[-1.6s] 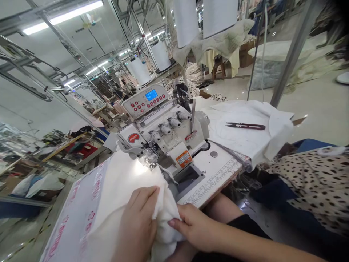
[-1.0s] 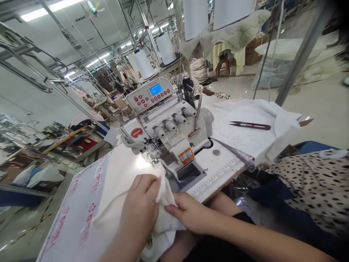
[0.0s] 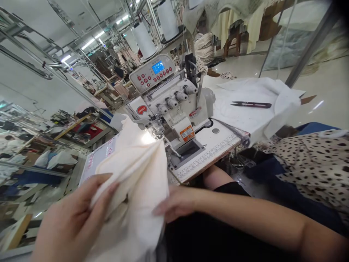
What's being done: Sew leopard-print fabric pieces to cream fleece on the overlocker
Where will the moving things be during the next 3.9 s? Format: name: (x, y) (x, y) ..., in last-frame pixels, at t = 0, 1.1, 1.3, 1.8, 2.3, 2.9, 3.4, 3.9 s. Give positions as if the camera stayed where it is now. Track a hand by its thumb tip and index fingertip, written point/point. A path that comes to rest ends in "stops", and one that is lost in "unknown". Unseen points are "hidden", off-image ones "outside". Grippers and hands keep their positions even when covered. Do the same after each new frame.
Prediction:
cream fleece panel with leopard-print section: (134, 182) (148, 171) (148, 169) (155, 176) (151, 177) (149, 174) (149, 176) (142, 180)
right hand: (156, 218)/(147, 212) (185, 192)/(183, 191) (186, 187)/(186, 191) (183, 186)/(197, 191) (178, 171)/(188, 177) (169, 171)/(171, 160) (164, 200)/(161, 187) (181, 217)/(179, 205)

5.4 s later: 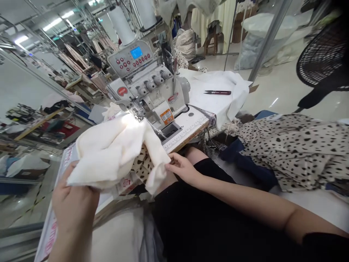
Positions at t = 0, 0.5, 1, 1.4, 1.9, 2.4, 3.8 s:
cream fleece panel with leopard-print section: (120, 151) (116, 151) (125, 163) (121, 159) (128, 163) (130, 165) (128, 168)
left hand: (97, 170)/(94, 165) (74, 153)/(67, 147) (99, 168)/(106, 166) (136, 166)/(141, 165) (163, 212)/(170, 203) (175, 216)/(182, 206) (182, 227)/(188, 224)
right hand: (164, 166)/(164, 161) (137, 188)/(130, 176) unknown

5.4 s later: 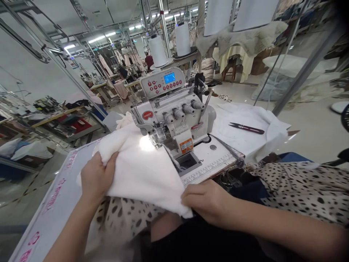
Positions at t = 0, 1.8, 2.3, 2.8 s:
cream fleece panel with leopard-print section: (139, 175) (117, 162) (124, 154) (88, 212)
left hand: (115, 153)/(108, 156) (133, 154)/(146, 145) (128, 131)/(130, 130) unknown
right hand: (192, 201)/(186, 207) (175, 163)/(167, 160) (186, 172)/(180, 168) (184, 175)/(182, 172)

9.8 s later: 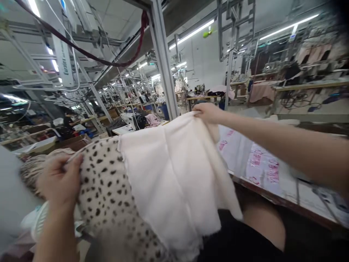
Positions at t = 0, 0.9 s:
cream fleece panel with leopard-print section: (158, 186) (164, 193)
left hand: (90, 156)/(84, 157) (144, 183)/(131, 177)
right hand: (197, 117)/(194, 114) (221, 170)/(218, 160)

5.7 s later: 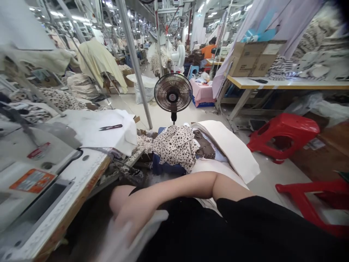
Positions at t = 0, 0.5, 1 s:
plain cream fleece piece: (134, 237) outside outside
right hand: (127, 240)/(133, 225) outside outside

